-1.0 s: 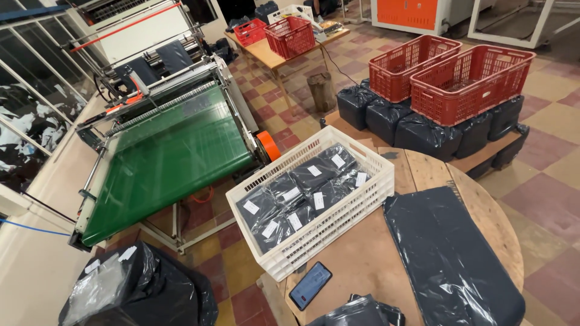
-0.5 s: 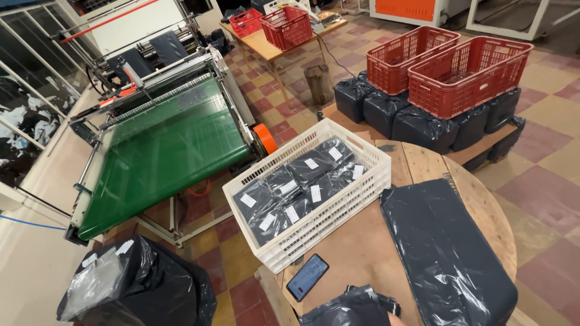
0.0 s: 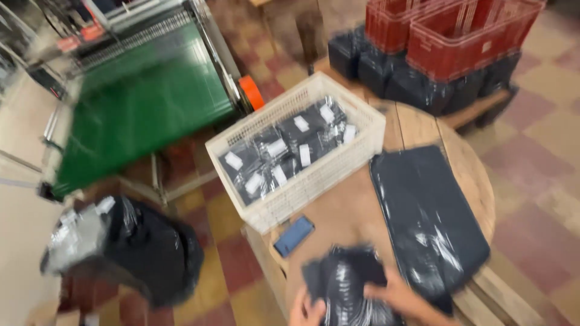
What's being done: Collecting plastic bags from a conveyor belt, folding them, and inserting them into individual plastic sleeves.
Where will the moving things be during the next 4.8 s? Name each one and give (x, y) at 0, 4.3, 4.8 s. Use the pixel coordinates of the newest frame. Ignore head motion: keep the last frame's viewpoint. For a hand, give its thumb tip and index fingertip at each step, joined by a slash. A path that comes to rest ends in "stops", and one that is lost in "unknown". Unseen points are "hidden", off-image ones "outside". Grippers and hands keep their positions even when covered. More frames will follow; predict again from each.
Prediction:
stack of folded black plastic bags: (349, 290) (344, 289) (354, 259)
left hand: (322, 303)/(315, 288) (347, 299)/(343, 280) (339, 280)/(316, 269)
right hand: (365, 287)/(365, 265) (367, 290)/(362, 263) (368, 262)/(369, 248)

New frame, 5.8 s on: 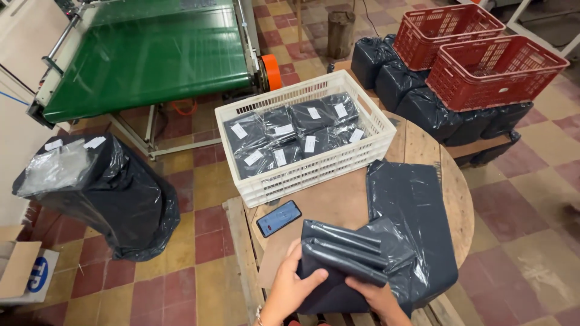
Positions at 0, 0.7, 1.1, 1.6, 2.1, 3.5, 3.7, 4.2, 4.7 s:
stack of folded black plastic bags: (341, 264) (335, 270) (339, 267) (351, 262) (329, 288) (309, 321) (294, 323) (209, 303) (173, 285)
left hand: (327, 268)/(322, 244) (325, 288)/(316, 264) (323, 279)/(307, 278) (323, 281)/(319, 263) (317, 277)/(301, 253) (298, 316)/(294, 306) (285, 322)/(279, 313) (210, 308)/(168, 292) (157, 310)/(133, 302)
right hand: (348, 279)/(352, 261) (344, 276)/(345, 262) (348, 275)/(351, 261) (356, 270)/(353, 256) (344, 288)/(343, 267) outside/(318, 301) outside/(297, 307) (232, 312)/(219, 290) (190, 276)/(193, 268)

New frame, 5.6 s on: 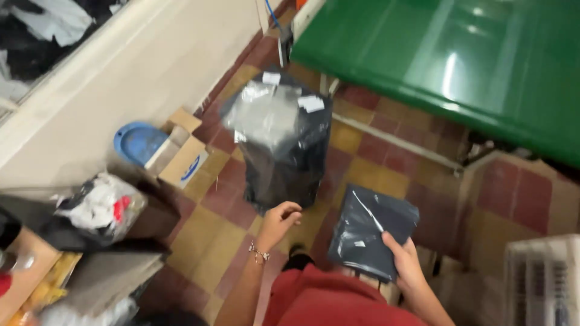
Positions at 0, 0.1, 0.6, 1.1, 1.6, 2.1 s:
stack of folded black plastic bags: (373, 234) (378, 214) (376, 165) (340, 132) (339, 125) (421, 120)
clear plastic sleeve: hidden hidden hidden (256, 114) (227, 47) (409, 20)
left hand: (299, 212)/(301, 210) (288, 177)/(291, 175) (282, 134)/(278, 131) (258, 117)/(260, 118) (235, 63)/(236, 57) (407, 41)/(405, 45)
right hand: (386, 232)/(387, 226) (389, 216)/(391, 213) (383, 166)/(388, 169) (347, 126)/(353, 132) (348, 120)/(353, 122) (434, 120)/(437, 122)

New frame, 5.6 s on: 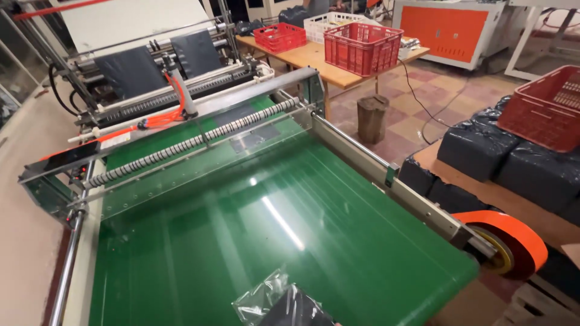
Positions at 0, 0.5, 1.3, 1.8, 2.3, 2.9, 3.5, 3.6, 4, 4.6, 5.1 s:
stack of folded black plastic bags: hidden hidden outside (287, 299) (298, 294) (293, 309) (288, 300) stops
clear plastic sleeve: hidden hidden outside (282, 292) (294, 293) (295, 313) (289, 302) stops

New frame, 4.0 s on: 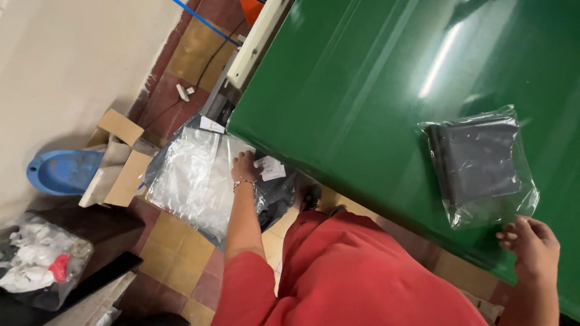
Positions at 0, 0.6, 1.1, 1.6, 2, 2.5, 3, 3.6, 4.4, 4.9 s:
stack of folded black plastic bags: (475, 161) (475, 161) (475, 161) (475, 161) (483, 166) (478, 164) (466, 170) (459, 167) (499, 236) outside
clear plastic sleeve: (478, 168) (478, 168) (478, 168) (483, 169) (481, 168) (476, 167) (465, 171) (459, 170) (501, 230) outside
small white paper label: (265, 166) (236, 158) (465, 246) (485, 227) (479, 217) (466, 183) (464, 165) (447, 161) (484, 308) outside
left hand: (263, 167)/(251, 156) (250, 184)/(252, 181) (463, 231)/(456, 227) (472, 223)/(467, 218) (466, 210)/(463, 209) (469, 215)/(464, 216) (470, 197)/(473, 191) (495, 201)/(514, 181) (509, 269)/(490, 266) unknown
right hand: (519, 219)/(516, 219) (527, 236)/(528, 231) (458, 243)/(459, 243) (481, 239)/(484, 239) (476, 225)/(479, 224) (466, 193)/(465, 186) (480, 191)/(487, 173) (459, 207)/(483, 204) (483, 268)/(501, 256) outside

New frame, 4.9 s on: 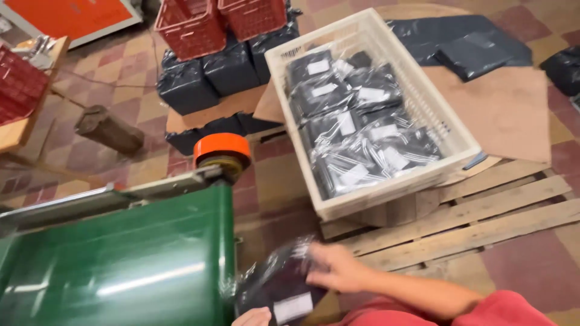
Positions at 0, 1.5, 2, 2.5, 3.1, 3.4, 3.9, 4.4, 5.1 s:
stack of folded black plastic bags: (279, 285) (400, 147) hidden hidden hidden hidden hidden hidden hidden
clear plastic sleeve: (281, 283) (400, 147) hidden hidden hidden hidden hidden hidden hidden
small white paper label: (293, 308) (387, 166) hidden hidden hidden hidden hidden hidden hidden
right hand: (306, 277)/(303, 259) (384, 142)/(356, 120) unknown

